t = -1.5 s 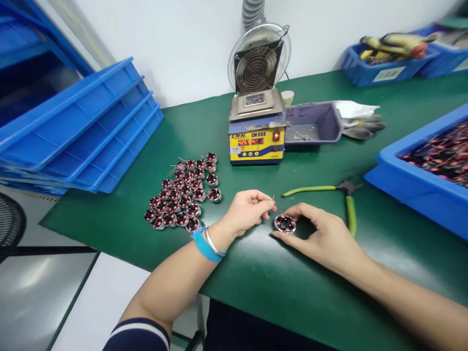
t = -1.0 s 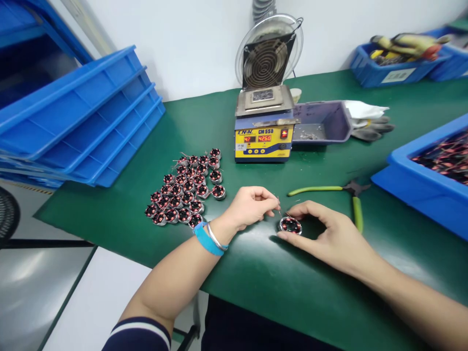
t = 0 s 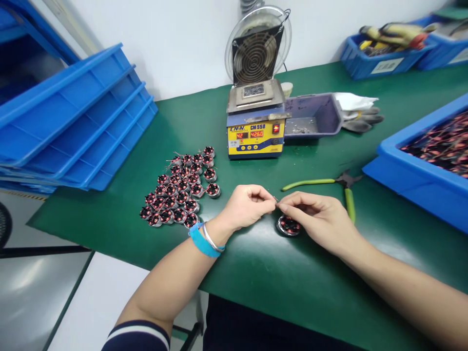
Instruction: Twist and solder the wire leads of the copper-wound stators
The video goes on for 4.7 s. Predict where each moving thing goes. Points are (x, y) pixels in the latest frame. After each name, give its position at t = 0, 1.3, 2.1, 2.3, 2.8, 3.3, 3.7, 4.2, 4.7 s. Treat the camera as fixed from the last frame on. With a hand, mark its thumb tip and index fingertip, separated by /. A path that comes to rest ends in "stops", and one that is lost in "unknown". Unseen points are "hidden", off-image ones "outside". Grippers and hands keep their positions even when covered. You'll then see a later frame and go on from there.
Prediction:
copper-wound stator: (289, 225) (288, 234) (290, 232) (291, 235) (291, 240) (309, 190) (284, 56) (261, 54) (264, 44)
left hand: (277, 203)/(274, 204) (283, 204)/(277, 206) (283, 190)/(272, 197) (279, 188)/(267, 188) (280, 183)/(264, 193) (272, 182)/(263, 185) (288, 220)/(279, 203) (281, 219)/(270, 202) (274, 212)/(260, 184)
right hand: (277, 203)/(281, 212) (292, 210)/(296, 224) (284, 237)/(288, 233) (286, 237)/(286, 232) (290, 245)/(281, 236) (301, 200)/(300, 186) (277, 42)/(289, 66) (249, 53)/(270, 62) (255, 41)/(273, 55)

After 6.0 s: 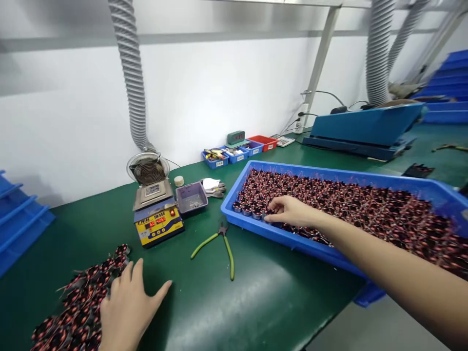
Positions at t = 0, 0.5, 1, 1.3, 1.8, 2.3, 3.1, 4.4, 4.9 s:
copper-wound stator: hidden hidden (187, 284) (182, 283) (187, 292) (181, 291) (188, 295) (185, 307) (186, 306)
left hand: (162, 276)/(140, 259) (146, 291)/(128, 275) (168, 305)/(174, 285) (191, 315)/(181, 280) (185, 305)/(191, 281) (191, 295)/(178, 290) (196, 297)/(180, 294) (186, 284)/(180, 285) (183, 287)/(183, 282)

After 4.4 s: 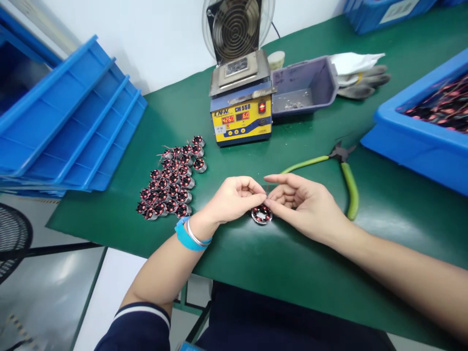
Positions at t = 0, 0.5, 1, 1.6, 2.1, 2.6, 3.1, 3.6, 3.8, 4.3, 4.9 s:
left hand: (272, 198)/(262, 195) (265, 198)/(265, 194) (268, 201)/(265, 193) (267, 203)/(268, 195) (279, 207)/(272, 201) (287, 199)/(270, 197) (281, 197)/(273, 201) (274, 196)/(268, 199) (275, 194)/(269, 199) (280, 199)/(272, 202) (279, 191)/(269, 196)
right hand: (262, 200)/(261, 181) (276, 196)/(265, 185) (269, 198)/(261, 182) (270, 202)/(267, 193) (273, 194)/(269, 191) (283, 200)/(283, 200) (271, 200)/(278, 202) (275, 199)/(279, 203) (273, 199)/(278, 205) (278, 199)/(278, 206) (283, 196)/(269, 198)

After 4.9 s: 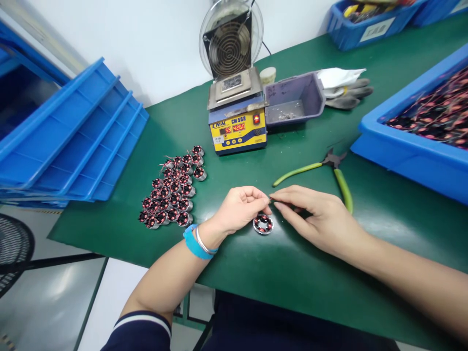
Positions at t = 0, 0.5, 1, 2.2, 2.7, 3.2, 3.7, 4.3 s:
copper-wound stator: (263, 224) (262, 225) (263, 224) (264, 228) (264, 231) (264, 229) (263, 228) (270, 217)
left hand: (276, 197)/(267, 203) (275, 199)/(267, 203) (278, 201)/(268, 204) (280, 206)/(269, 209) (278, 208)/(270, 209) (276, 206)/(269, 209) (277, 207)/(269, 209) (262, 180)/(254, 188)
right hand: (279, 203)/(266, 204) (278, 204)/(270, 208) (280, 204)/(273, 206) (277, 210)/(276, 209) (272, 206)/(278, 218) (277, 206)/(277, 213) (281, 210)/(276, 210) (265, 225)/(267, 215)

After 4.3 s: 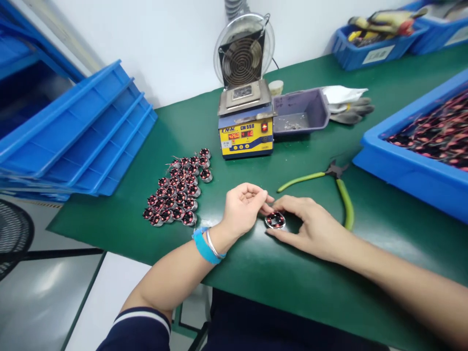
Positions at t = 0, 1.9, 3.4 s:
copper-wound stator: (275, 220) hidden (249, 49)
left hand: (270, 185)/(260, 191) (242, 194)/(227, 166) (240, 196)/(224, 166)

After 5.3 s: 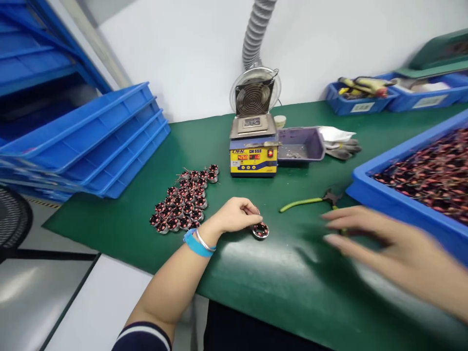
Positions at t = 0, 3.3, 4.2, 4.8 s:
left hand: (265, 220)/(258, 216) (269, 215)/(265, 215) (270, 211)/(268, 213) (275, 213)/(270, 215)

